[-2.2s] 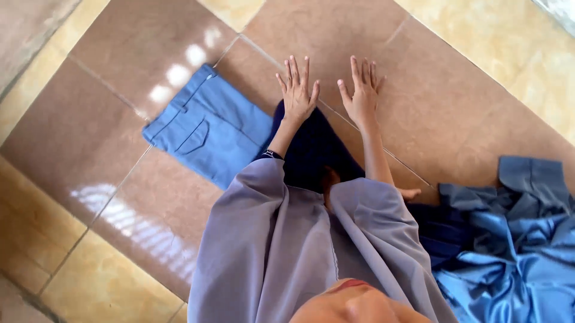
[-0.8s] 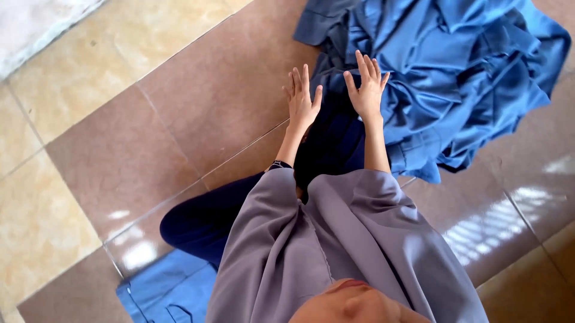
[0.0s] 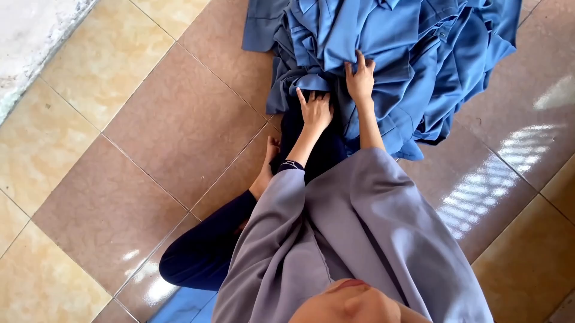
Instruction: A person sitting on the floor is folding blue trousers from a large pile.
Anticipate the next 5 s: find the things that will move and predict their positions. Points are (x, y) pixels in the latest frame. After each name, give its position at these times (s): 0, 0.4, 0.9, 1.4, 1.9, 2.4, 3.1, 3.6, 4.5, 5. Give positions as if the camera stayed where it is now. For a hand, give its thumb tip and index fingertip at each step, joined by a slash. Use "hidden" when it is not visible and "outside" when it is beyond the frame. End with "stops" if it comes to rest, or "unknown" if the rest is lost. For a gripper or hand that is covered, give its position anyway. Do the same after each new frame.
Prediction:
blue trousers: (355, 40) (329, 54) (308, 88) (307, 88) (316, 88) (327, 70) (296, 74) (205, 110) (172, 154) (179, 146)
left hand: (330, 104)/(326, 96) (304, 85)/(289, 78) (288, 90)/(291, 73) (310, 115)/(318, 104) (305, 100)/(303, 79) (313, 96)/(295, 85) (290, 93)/(265, 74) (240, 122)/(212, 107) (211, 169)/(192, 177) (236, 179)/(206, 175)
right hand: (346, 63)/(358, 49) (316, 116)/(325, 121) (327, 108)/(338, 113) (333, 74)/(337, 68) (331, 112)/(344, 117) (365, 55)/(368, 32) (316, 70)/(325, 81) (258, 87)/(268, 93) (236, 164)/(230, 145) (240, 145)/(248, 121)

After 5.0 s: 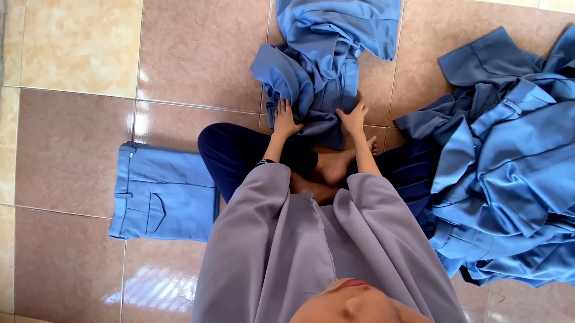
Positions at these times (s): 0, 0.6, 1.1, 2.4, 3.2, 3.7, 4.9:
blue trousers: (320, 65) (321, 62) (313, 58) (325, 85) (329, 84) (323, 83) (320, 84)
left hand: (303, 126)/(287, 98) (260, 78)/(255, 65) (227, 22)/(239, 11) (281, 88)/(290, 80) (300, 85)/(287, 73) (304, 97)/(286, 83) (285, 112)/(286, 85)
right hand: (336, 108)/(361, 98) (342, 112)/(350, 114) (354, 111)/(350, 113) (356, 100)/(387, 92) (362, 110)/(379, 108) (394, 103)/(390, 98) (352, 108)/(355, 103)

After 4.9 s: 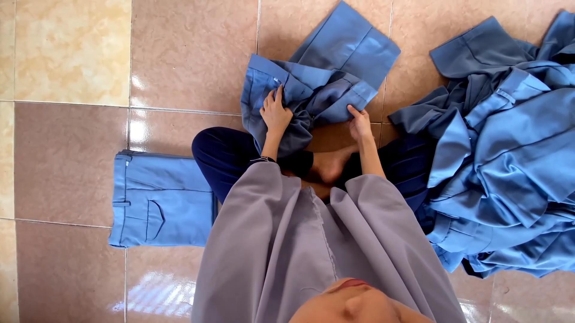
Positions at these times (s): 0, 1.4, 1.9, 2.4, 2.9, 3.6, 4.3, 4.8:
blue trousers: (314, 83) (314, 64) (307, 65) (304, 58) (293, 69) (293, 70) (307, 72) (316, 78)
left hand: (281, 111)/(281, 85) (298, 39)/(292, 11) (272, 26)/(272, 14) (244, 22)/(245, 9) (250, 24)/(246, 9) (244, 28)/(240, 14) (241, 35)/(236, 20) (244, 28)/(246, 18)
right hand: (348, 105)/(351, 100) (312, 79)/(309, 49) (333, 86)/(336, 75) (408, 65)/(411, 57) (310, 135)/(305, 129) (288, 121)/(298, 117) (354, 120)/(357, 113) (394, 96)/(395, 91)

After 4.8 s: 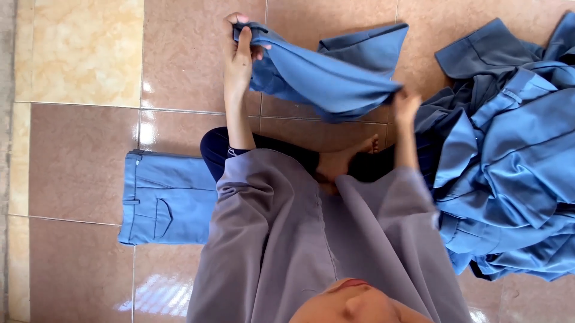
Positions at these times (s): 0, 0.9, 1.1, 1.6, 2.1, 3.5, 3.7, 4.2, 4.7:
blue trousers: (319, 76) (338, 77) (339, 76) (339, 73) (335, 69) (322, 85) stops
left hand: (246, 27)/(248, 17) (258, 89)/(243, 81) (310, 117)/(295, 94) (281, 111)/(282, 101) (272, 84)/(283, 72) (214, 76)/(214, 64) (218, 91)/(215, 83) (237, 97)/(233, 89) (237, 98)/(234, 90)
right hand: (399, 93)/(399, 87) (350, 117)/(352, 118) (350, 118)/(351, 116) (351, 113)/(355, 110) (361, 114)/(367, 105) (360, 115)/(376, 100) (362, 109)/(384, 100) (344, 103)/(345, 103) (338, 95)/(357, 80)

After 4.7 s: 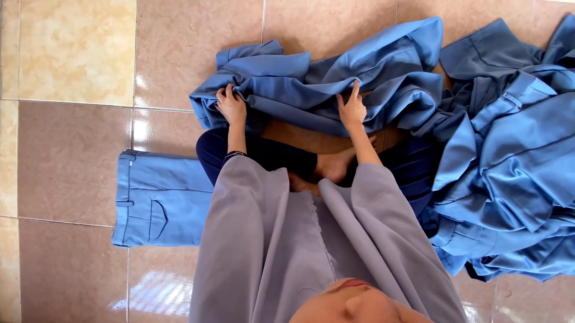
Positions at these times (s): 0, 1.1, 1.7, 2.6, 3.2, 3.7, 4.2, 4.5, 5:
left hand: (236, 93)/(232, 85) (239, 89)/(243, 77) stops
right hand: (339, 95)/(358, 82) (374, 104)/(374, 99) (353, 123)/(357, 111) (340, 137)/(352, 118) (323, 146)/(324, 139) (306, 116)/(304, 112) (313, 130)/(313, 102) (326, 134)/(324, 118) (345, 130)/(356, 118)

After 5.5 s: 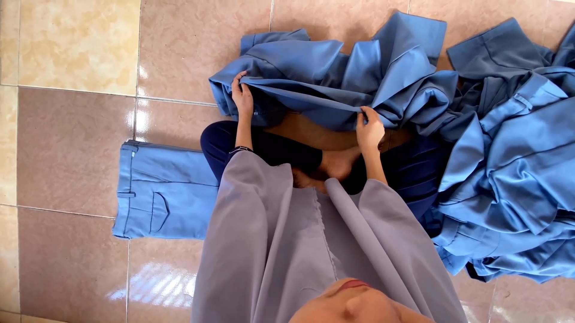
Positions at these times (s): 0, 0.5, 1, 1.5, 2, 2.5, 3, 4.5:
blue trousers: (332, 81) (333, 82) (333, 81) (334, 76) (339, 55) (310, 51) (315, 69) (255, 57)
left hand: (241, 81)/(245, 70) (240, 81)/(243, 72) (240, 81)/(242, 70) (241, 76)/(241, 68) (260, 21)/(236, 10) (212, 80)/(209, 73) (308, 128)/(305, 92) (287, 102)/(266, 79)
right hand: (361, 114)/(361, 109) (348, 129)/(351, 121) (355, 121)/(355, 116) (391, 90)/(394, 84) (460, 53)/(464, 46) (394, 101)/(393, 92) (366, 118)/(364, 106) (406, 73)/(412, 49)

